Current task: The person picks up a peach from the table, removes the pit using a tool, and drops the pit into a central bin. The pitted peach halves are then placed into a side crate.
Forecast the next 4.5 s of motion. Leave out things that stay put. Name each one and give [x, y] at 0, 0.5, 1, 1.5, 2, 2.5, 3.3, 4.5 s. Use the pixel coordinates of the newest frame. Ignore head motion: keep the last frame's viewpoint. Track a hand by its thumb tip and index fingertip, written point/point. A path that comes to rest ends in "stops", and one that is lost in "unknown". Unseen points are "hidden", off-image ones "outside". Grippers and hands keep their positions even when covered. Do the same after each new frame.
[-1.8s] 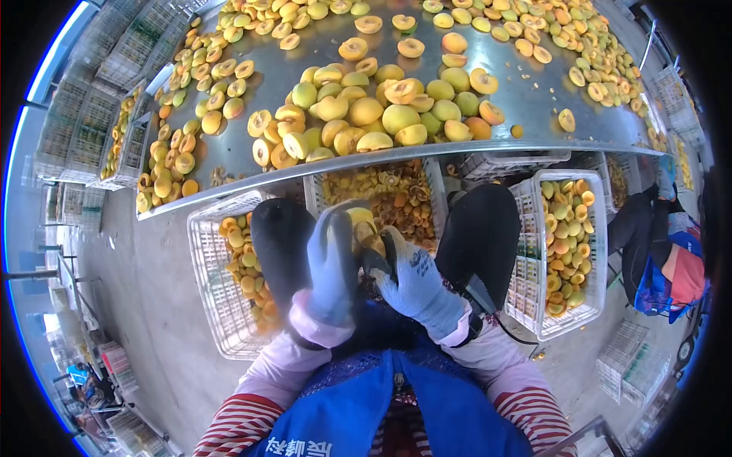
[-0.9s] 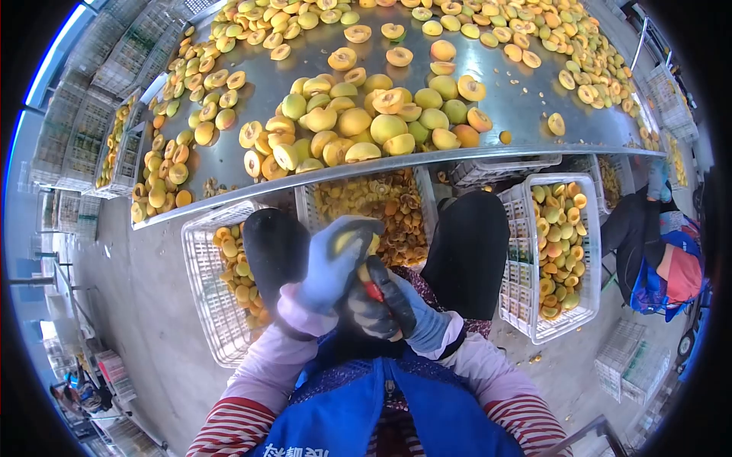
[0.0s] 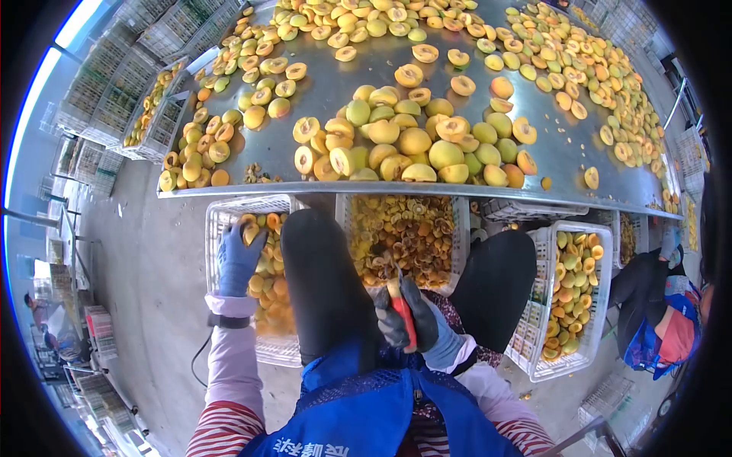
red-handled pitting tool: [400, 306] [409, 272] [413, 266] [407, 289] [415, 288] [408, 326] [419, 299] [409, 300]
yellow peach half: [304, 160] [314, 166] [373, 247] [396, 271] [404, 265] [396, 268] [248, 242] hidden
yellow peach half: hidden [312, 150] [312, 150] [312, 150] [312, 150] [312, 150] [312, 150] [379, 256]
left hand: [258, 232]/[248, 218] [317, 170]/[307, 152] [354, 226]/[379, 223] [387, 253]/[400, 251] [400, 252]/[413, 246] [416, 273]/[421, 260] [254, 239]/[243, 230] [390, 252]/[391, 236]
right hand: [409, 279]/[383, 306] [412, 248]/[394, 257] [394, 268]/[406, 257] [387, 303]/[405, 270] [402, 294]/[403, 280] [411, 299]/[395, 311] [430, 269]/[403, 289] [415, 284]/[399, 292]

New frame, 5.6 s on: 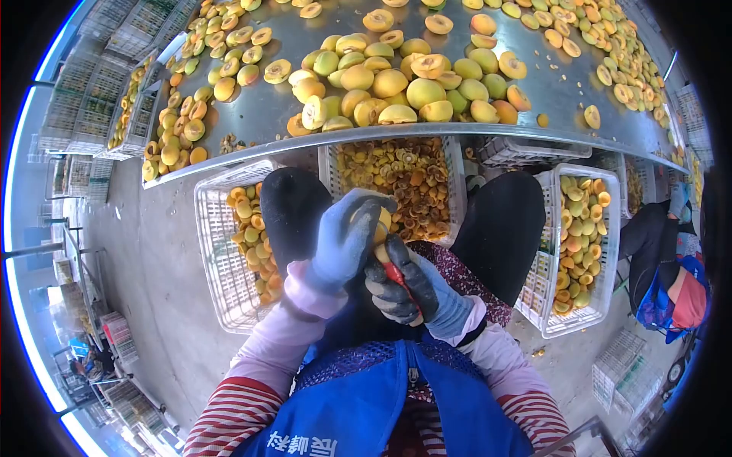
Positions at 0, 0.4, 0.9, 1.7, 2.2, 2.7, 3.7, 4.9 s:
red-handled pitting tool: [391, 270] [401, 247] [397, 226] [424, 211] [411, 256] [403, 248] [404, 275] [395, 244]
yellow peach half: [375, 222] [273, 218] hidden hidden hidden hidden hidden hidden
pale yellow peach half: [313, 112] [313, 112] [317, 96] [382, 242] [390, 233] [384, 227] [386, 234] hidden
left hand: [375, 212]/[388, 202] [239, 200]/[270, 183] [329, 109]/[320, 85] [371, 204]/[389, 206] [390, 233]/[385, 208] [389, 216]/[398, 210] [389, 220]/[405, 221] [292, 122]/[276, 110]
right hand: [399, 238]/[377, 273] [407, 222]/[386, 251] [403, 194]/[382, 218] [400, 220]/[408, 206] [393, 265]/[411, 249] [384, 263]/[394, 242] [403, 242]/[394, 281] [403, 210]/[379, 236]

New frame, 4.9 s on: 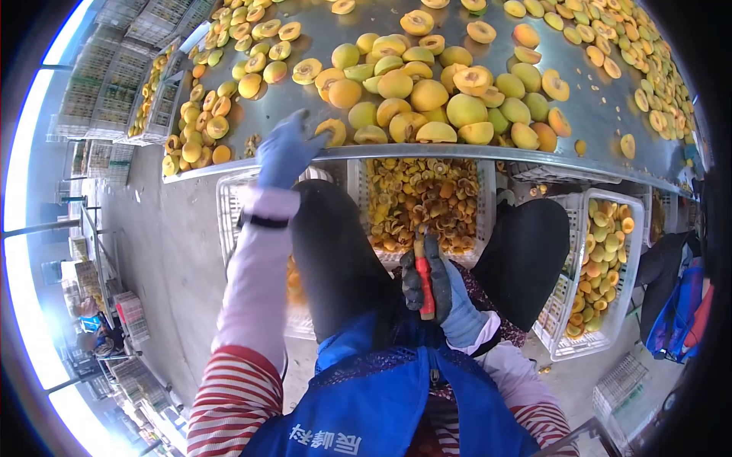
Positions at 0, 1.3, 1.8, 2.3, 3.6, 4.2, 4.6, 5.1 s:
red-handled pitting tool: [423, 272] [420, 274] [429, 271] [433, 295] [432, 251] [426, 268] [429, 281] [442, 270]
orange-yellow peach half: [331, 133] [399, 262] [418, 242] [426, 252] hidden hidden hidden hidden
yellow-green peach half: [371, 136] [371, 136] [371, 136] [371, 136] [391, 184] [409, 237] [412, 250] [429, 243]
left hand: [323, 133]/[305, 117] [417, 265]/[422, 240] [428, 239]/[440, 232] [429, 236]/[443, 241] [394, 184]/[389, 159] [404, 231]/[415, 216] [397, 247]/[414, 226] [446, 253]/[449, 230]
right hand: [435, 237]/[408, 263] [402, 288]/[411, 261] [416, 279]/[415, 250] [440, 260]/[423, 301] [446, 218]/[413, 244] [408, 274]/[419, 258] [409, 292]/[417, 266] [430, 281]/[429, 255]

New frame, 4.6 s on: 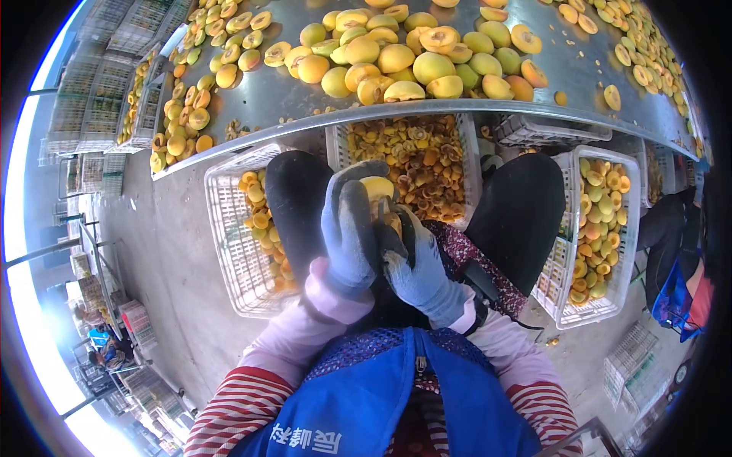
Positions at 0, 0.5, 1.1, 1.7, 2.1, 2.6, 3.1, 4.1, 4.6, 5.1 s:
red-handled pitting tool: [399, 228] [416, 219] [405, 254] [408, 262] [401, 260] [419, 230] [405, 191] [407, 221] [407, 219] [418, 210]
yellow-green peach half: [376, 197] [394, 189] [385, 216] [388, 231] [384, 218] [223, 188] hidden hidden hidden hidden
yellow-green peach half: [336, 82] [336, 82] [336, 82] [336, 82] [336, 82] [336, 82] [336, 80] [358, 169] [388, 190] [390, 178]
left hand: [356, 189]/[375, 169] [411, 194]/[414, 172] [392, 196]/[412, 199] [396, 202]/[411, 201] [377, 192]/[397, 195] [236, 187]/[222, 177] [343, 95]/[333, 66] [358, 157]/[361, 131] [387, 191]/[382, 177] [401, 170]/[408, 149]
right hand: [378, 241]/[385, 213] [404, 232]/[400, 206] [412, 224]/[390, 261] [416, 234]/[388, 266] [409, 234]/[395, 275] [429, 197]/[407, 219] [417, 162]/[386, 194] [414, 190]/[393, 208] [387, 241]/[403, 205] [402, 221]/[399, 204]

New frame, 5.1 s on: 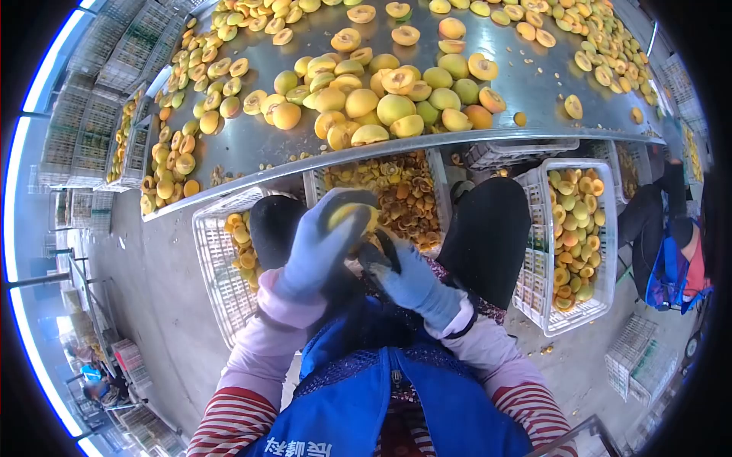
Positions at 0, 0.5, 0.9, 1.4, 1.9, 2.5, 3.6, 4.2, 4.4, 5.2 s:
red-handled pitting tool: [381, 244] [382, 280] [379, 263] [378, 294] [396, 284] [377, 262] [378, 256] [381, 260] [377, 266] [375, 272]
yellow-green peach half: [353, 219] [359, 227] [359, 233] [360, 240] [345, 243] hidden hidden hidden hidden hidden
orange peach half: [342, 135] [342, 135] [342, 135] [342, 135] [342, 135] [332, 130] [351, 227] [354, 236] [350, 250] [348, 243]
left hand: [362, 212]/[368, 193] [371, 224]/[374, 212] [364, 222]/[372, 216] [371, 239]/[379, 221] [347, 230]/[361, 226] [326, 145]/[312, 127] [345, 234]/[342, 210] [354, 242]/[351, 220] [355, 239]/[367, 226] [365, 235]/[364, 226]
right hand: [367, 255]/[364, 240] [372, 256]/[366, 269] [364, 278]/[366, 251] [378, 270]/[364, 289] [398, 247]/[380, 282] [384, 235]/[363, 261] [361, 272]/[367, 249] [369, 273]/[369, 253] [364, 279]/[365, 256] [360, 290]/[363, 257]

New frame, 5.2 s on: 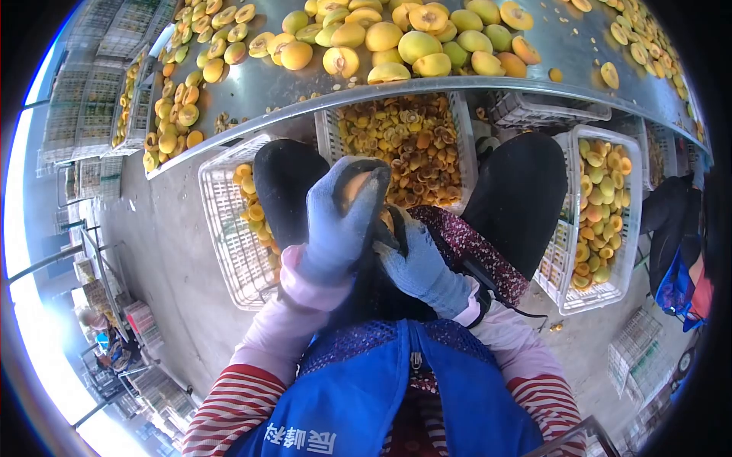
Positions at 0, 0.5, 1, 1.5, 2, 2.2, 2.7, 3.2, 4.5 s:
red-handled pitting tool: [391, 225] [408, 241] [407, 234] [401, 233] [421, 193] [405, 209] [403, 239] [401, 223] [396, 174]
orange peach half: [361, 190] [385, 187] [386, 193] [351, 168] [358, 167] [364, 171] [395, 174] [216, 167] hidden
yellow peach half: [348, 37] [348, 37] [348, 37] [348, 37] [348, 37] [348, 37] [348, 37] [348, 37] [345, 153]
left hand: [381, 180]/[381, 169] [394, 174]/[406, 169] [387, 165]/[404, 171] [333, 152]/[354, 148] [359, 149]/[383, 143] [365, 150]/[383, 143] [389, 148]/[406, 147] [200, 168]/[215, 154] [327, 138]/[352, 129]
right hand: [373, 246]/[378, 207] [409, 207]/[389, 249] [408, 201]/[394, 242] [395, 201]/[382, 211] [397, 209]/[404, 185] [388, 217]/[398, 197] [388, 222]/[373, 208] [409, 183]/[378, 210] [377, 193]/[385, 170]

